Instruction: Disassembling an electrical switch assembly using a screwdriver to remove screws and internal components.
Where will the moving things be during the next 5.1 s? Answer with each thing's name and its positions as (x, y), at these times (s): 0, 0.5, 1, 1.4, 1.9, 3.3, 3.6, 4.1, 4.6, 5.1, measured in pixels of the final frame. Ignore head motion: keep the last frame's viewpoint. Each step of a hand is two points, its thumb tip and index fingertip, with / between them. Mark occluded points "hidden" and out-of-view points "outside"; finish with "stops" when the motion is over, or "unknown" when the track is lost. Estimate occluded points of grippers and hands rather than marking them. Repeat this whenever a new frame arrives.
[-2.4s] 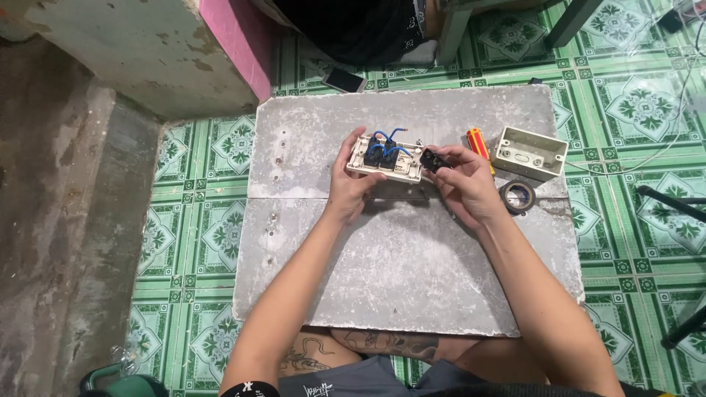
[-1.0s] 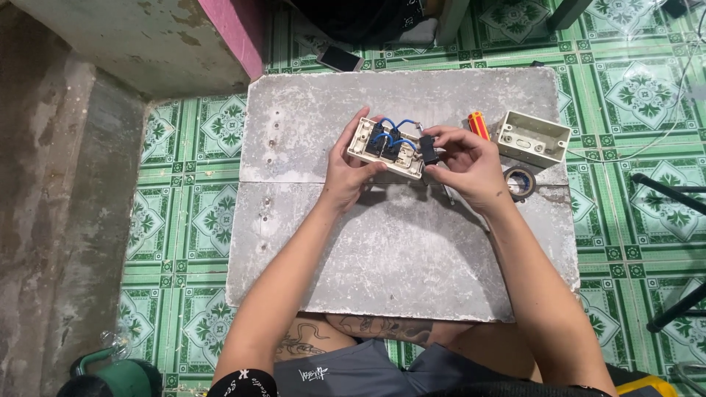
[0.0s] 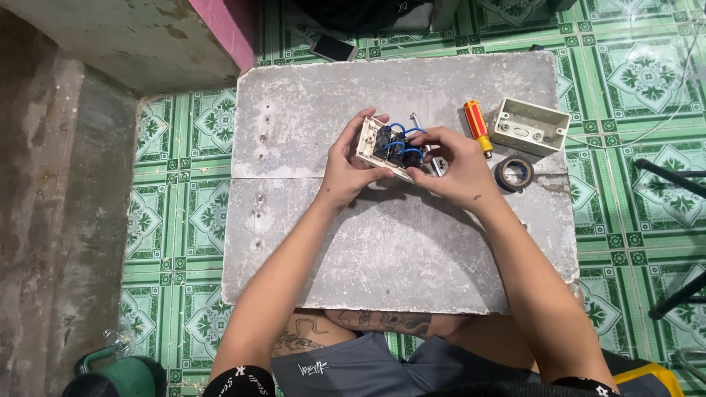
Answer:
white switch plate with blue wires: (387, 149) (388, 152) (389, 154) (387, 156) (374, 160) (339, 148) (344, 150) (346, 153) (349, 155) (361, 158)
small black switch module: (414, 159) (413, 162) (413, 164) (411, 166) (396, 166) (394, 168) (395, 167) (391, 165) (388, 170) (386, 175)
left hand: (398, 178)/(373, 109) (396, 178)/(374, 110) (397, 181)/(378, 111) (400, 185)/(379, 115) (390, 156)/(361, 112) (311, 125)/(335, 106) (319, 130)/(341, 108) (323, 134)/(346, 109) (330, 135)/(351, 109) (349, 146)/(360, 112)
right hand: (406, 173)/(414, 144) (410, 175)/(411, 148) (408, 176)/(414, 151) (408, 181)/(427, 163) (383, 185)/(403, 157) (402, 168)/(384, 156) (400, 172)/(385, 153) (402, 170)/(384, 151) (399, 176)/(383, 154) (388, 190)/(399, 170)

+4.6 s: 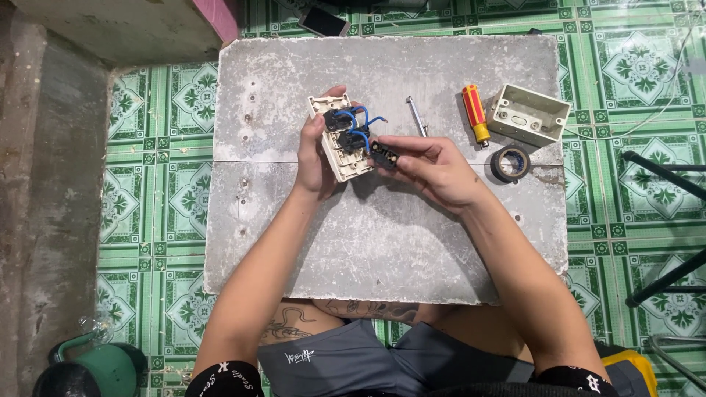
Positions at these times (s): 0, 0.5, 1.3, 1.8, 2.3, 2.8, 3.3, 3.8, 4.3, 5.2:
white switch plate with blue wires: (342, 138) (356, 142) (365, 142) (368, 142) (370, 144) (373, 150) (379, 167) stops
small black switch module: (384, 156) (380, 161) (388, 152) (392, 149) (399, 160) (399, 163) (397, 168) stops
left hand: (323, 116)/(345, 88) (344, 128)/(355, 92) (371, 146)/(356, 98) (379, 153)/(350, 110) (381, 165)/(355, 116) (376, 163)/(374, 120) (380, 184)/(389, 148) (378, 184)/(383, 152) (375, 188)/(381, 158) (376, 187)/(382, 158)
right hand: (395, 162)/(379, 138) (382, 177)/(395, 156) (380, 163)/(394, 152) (381, 159)/(392, 146) (382, 179)/(395, 152) (387, 178)/(405, 152) (399, 187)/(401, 166) stops

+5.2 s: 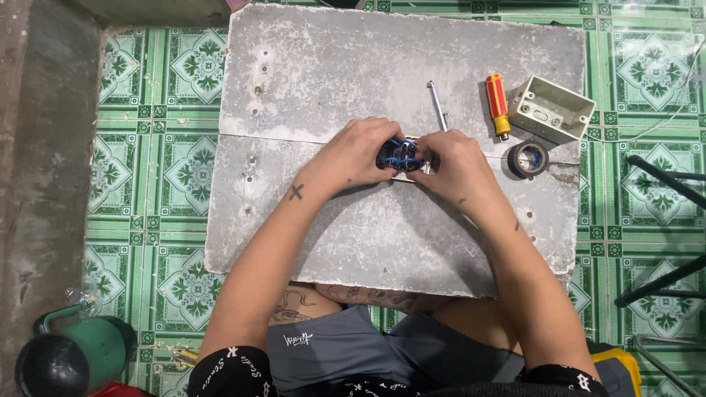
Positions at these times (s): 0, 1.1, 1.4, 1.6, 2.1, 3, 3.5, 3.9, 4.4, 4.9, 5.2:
small black switch module: (415, 158) (411, 157) (412, 158) (411, 159) (411, 163) (405, 170) (400, 165) stops
left hand: (390, 174)/(399, 145) (391, 175)/(401, 143) (390, 175)/(402, 142) (390, 174)/(403, 141) (385, 181)/(396, 143) (380, 182)/(392, 132) (374, 159)/(395, 131) (375, 157)/(396, 134) (375, 156)/(400, 140) (374, 159)/(395, 147) (376, 164)/(396, 149)
right hand: (417, 175)/(420, 157) (419, 168)/(419, 142) (427, 152)/(423, 149) (420, 159)/(413, 153) (425, 140)/(413, 135) (405, 153)/(399, 149) (409, 156)/(403, 154) (411, 154)/(406, 147) stops

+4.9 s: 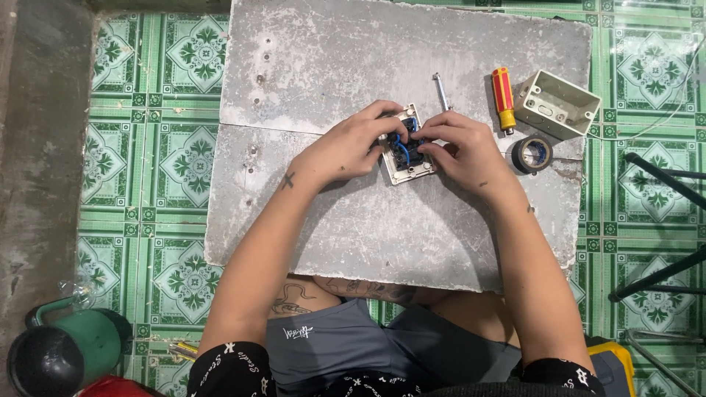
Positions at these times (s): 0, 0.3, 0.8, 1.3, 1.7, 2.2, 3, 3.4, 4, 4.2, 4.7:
left hand: (380, 152)/(401, 140) (381, 157)/(402, 141) (386, 162)/(401, 143) (387, 157)/(402, 143) (385, 159)/(403, 142) (386, 159)/(404, 141) (386, 164)/(404, 144) (389, 167)/(407, 136) (391, 167)/(407, 137) stops
right hand: (420, 144)/(414, 136) (418, 145)/(414, 136) (419, 149)/(413, 139) (422, 152)/(415, 142) (425, 150)/(416, 139) (425, 149)/(417, 140) (427, 145)/(418, 141) (423, 150)/(419, 142) (408, 167)/(406, 147) (404, 167)/(403, 148) (409, 165)/(405, 156)

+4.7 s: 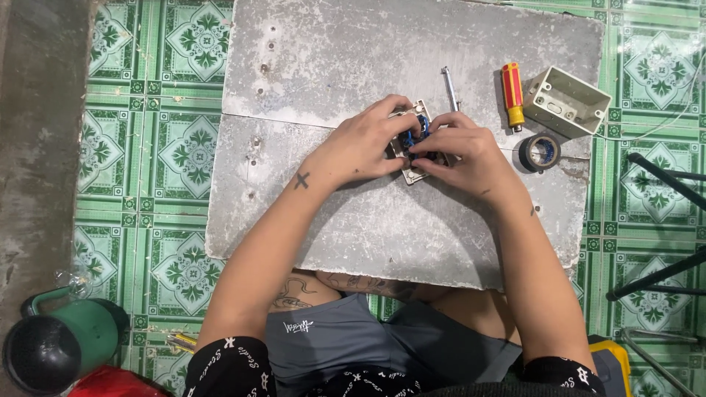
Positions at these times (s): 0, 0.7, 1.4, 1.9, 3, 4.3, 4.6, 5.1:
white switch plate with blue wires: (414, 141) (413, 142) (414, 142) (413, 142) (421, 152) stops
left hand: (399, 167)/(416, 130) (401, 167)/(414, 131) (404, 167)/(418, 129) (404, 170)/(417, 131) (399, 151)/(409, 125) (412, 184)/(416, 144) (414, 181)/(416, 144) (415, 179)/(421, 141)
right hand: (415, 161)/(412, 152) (416, 157)/(412, 146) (416, 159)/(411, 154) (421, 162)/(413, 156) (467, 115)/(462, 113) (470, 139)/(471, 130) (473, 136)/(475, 129) (468, 141)/(467, 133)

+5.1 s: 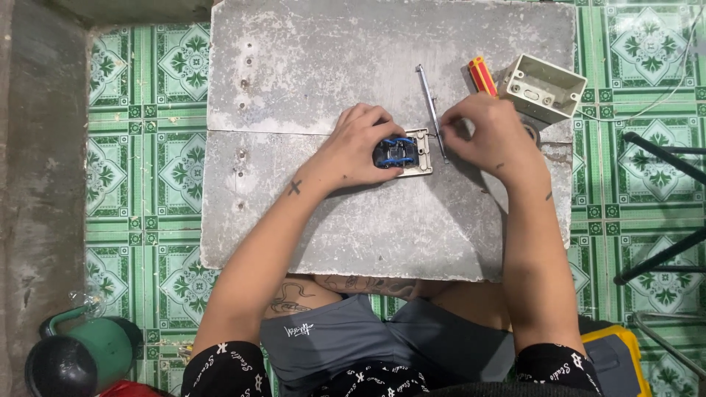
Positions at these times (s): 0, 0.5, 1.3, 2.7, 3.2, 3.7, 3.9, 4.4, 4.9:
white switch plate with blue wires: (399, 152) (399, 145) (398, 136) (377, 98) (380, 101) (382, 103) (385, 107) (391, 119) (391, 119)
small black switch module: (411, 151) (408, 142) (406, 132) (386, 93) (390, 96) (391, 98) (395, 102) (404, 115) (403, 115)
metal screwdriver shaft: (432, 112) (432, 112) (432, 112) (432, 112) (437, 96) (500, 75) (516, 75) (506, 90) (497, 98)
left hand: (397, 176)/(399, 138) (397, 166)/(399, 130) (402, 154)/(395, 125) (395, 115)/(372, 86) (398, 119)/(375, 87) (396, 121)/(377, 86) (401, 127)/(383, 92) (408, 139)/(394, 105) (405, 139)/(392, 106)
right hand: (445, 134)/(443, 127) (428, 154)/(426, 145) (420, 147)/(421, 138) (434, 119)/(444, 114) (442, 118)/(449, 119) (489, 72)/(483, 79) (513, 68)/(503, 71) (503, 88)/(501, 80) (492, 97)/(494, 87)

